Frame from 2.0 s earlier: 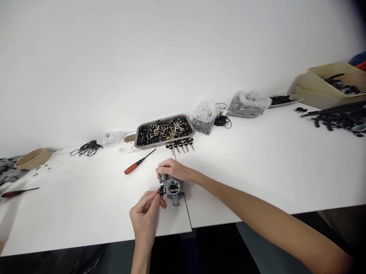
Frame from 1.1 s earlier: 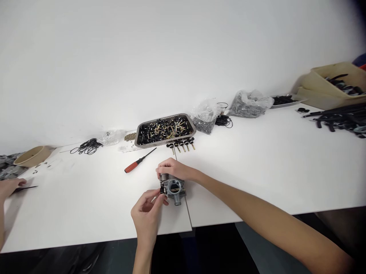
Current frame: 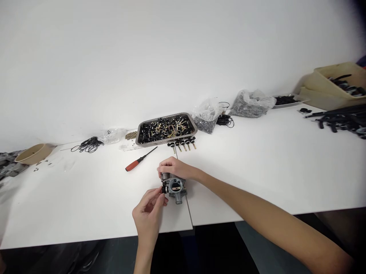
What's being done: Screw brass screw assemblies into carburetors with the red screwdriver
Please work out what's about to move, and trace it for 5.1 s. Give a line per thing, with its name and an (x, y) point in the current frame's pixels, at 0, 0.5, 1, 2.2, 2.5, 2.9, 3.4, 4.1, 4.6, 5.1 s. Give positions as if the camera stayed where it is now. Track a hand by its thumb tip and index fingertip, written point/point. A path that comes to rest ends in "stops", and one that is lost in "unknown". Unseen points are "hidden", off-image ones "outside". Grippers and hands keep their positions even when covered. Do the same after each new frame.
red-handled screwdriver: (138, 161) (138, 161) (138, 161) (138, 160) (124, 148) (102, 142) (105, 147) (113, 150) stops
left hand: (164, 194)/(163, 188) (163, 195)/(162, 188) (164, 192)/(161, 188) (138, 162)/(133, 162) (122, 146)/(126, 147) (104, 146)/(103, 144) (102, 147)/(101, 148) (110, 148)/(107, 151) stops
right hand: (157, 170)/(161, 178) (158, 171)/(162, 178) (158, 171)/(161, 178) (159, 160)/(160, 167) (157, 161)/(159, 168) (155, 163)/(158, 169) (154, 138)/(158, 142) (175, 126)/(173, 128) (179, 127)/(177, 128) (183, 123)/(180, 125)

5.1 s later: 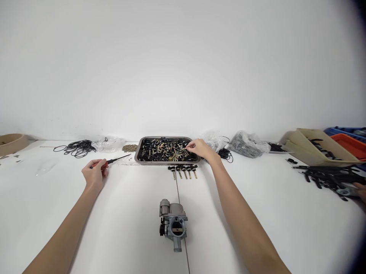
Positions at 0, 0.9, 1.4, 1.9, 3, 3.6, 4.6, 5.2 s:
round brass disc: hidden hidden hidden hidden (181, 157) (179, 196) (179, 229) (178, 227)
right hand: (190, 149)/(186, 149) (189, 161)/(181, 160) (192, 151)/(183, 150) (193, 162)/(187, 161) (179, 155)/(181, 154) (179, 197)/(176, 194) (174, 224)/(169, 219) (170, 180)/(169, 187)

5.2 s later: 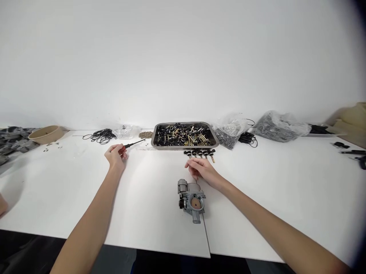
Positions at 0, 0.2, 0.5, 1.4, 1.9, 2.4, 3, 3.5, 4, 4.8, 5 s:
red-handled screwdriver: (127, 146) (124, 143) (135, 139) (149, 149) (149, 164) (160, 173) (153, 157) (153, 149) (150, 150) (159, 154) (163, 156)
tiny screw: hidden hidden hidden hidden hidden hidden hidden (174, 156) (172, 155) (185, 163) (190, 166)
left hand: (124, 145)/(121, 147) (120, 142)/(117, 145) (129, 140)/(126, 144) (144, 142)/(141, 149) (151, 151)/(145, 157) (163, 163)/(161, 166) (152, 148)/(150, 155) (151, 143)/(150, 148) (149, 143)/(146, 149) (157, 146)/(155, 152) (160, 148)/(159, 153)
right hand: (187, 161)/(187, 168) (189, 159)/(188, 167) (191, 159)/(189, 163) (192, 165)/(187, 164) (203, 221)/(175, 184) (195, 179)/(183, 171) (189, 168)/(189, 165) (188, 169)/(187, 168) (188, 171)/(186, 170) (189, 168)/(189, 164) (188, 170)/(188, 166)

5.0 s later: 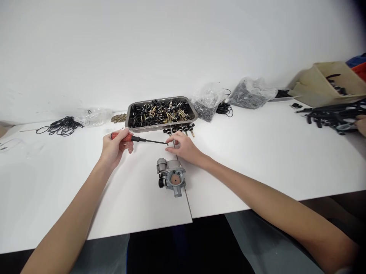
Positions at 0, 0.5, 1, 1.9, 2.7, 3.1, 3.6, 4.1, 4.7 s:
left hand: (129, 129)/(131, 136) (129, 129)/(131, 136) (130, 129)/(131, 137) (130, 130)/(130, 138) (134, 132)/(133, 139) (134, 131)/(133, 138) (134, 132)/(133, 138) (135, 132)/(132, 137) (136, 134)/(132, 139)
right hand: (166, 149)/(166, 145) (166, 148)/(167, 146) (166, 147)/(168, 147) (168, 148)/(169, 149) (168, 150)/(170, 150) (168, 150)/(170, 151) (168, 150)/(170, 150) (168, 151)/(170, 152) (167, 152)/(170, 153)

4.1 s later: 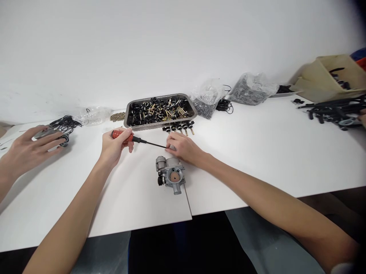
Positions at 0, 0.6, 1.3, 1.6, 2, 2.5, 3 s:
red-handled screwdriver: (136, 139) (136, 140) (137, 132) (159, 96) (152, 103) (139, 100) (166, 124)
tiny screw: (167, 148) (167, 149) (166, 147) (174, 135) (171, 142) (173, 146) (190, 165)
left hand: (133, 130)/(131, 136) (135, 132)/(130, 138) (132, 116)/(129, 120) (174, 89)/(161, 87) (172, 105)/(167, 105) (157, 92)/(146, 98) (191, 125)/(180, 130)
right hand: (167, 149)/(169, 150) (167, 150)/(170, 151) (165, 147)/(168, 149) (167, 140)/(170, 139) (164, 149)/(167, 148) (169, 135)/(169, 144) (172, 164)/(163, 160)

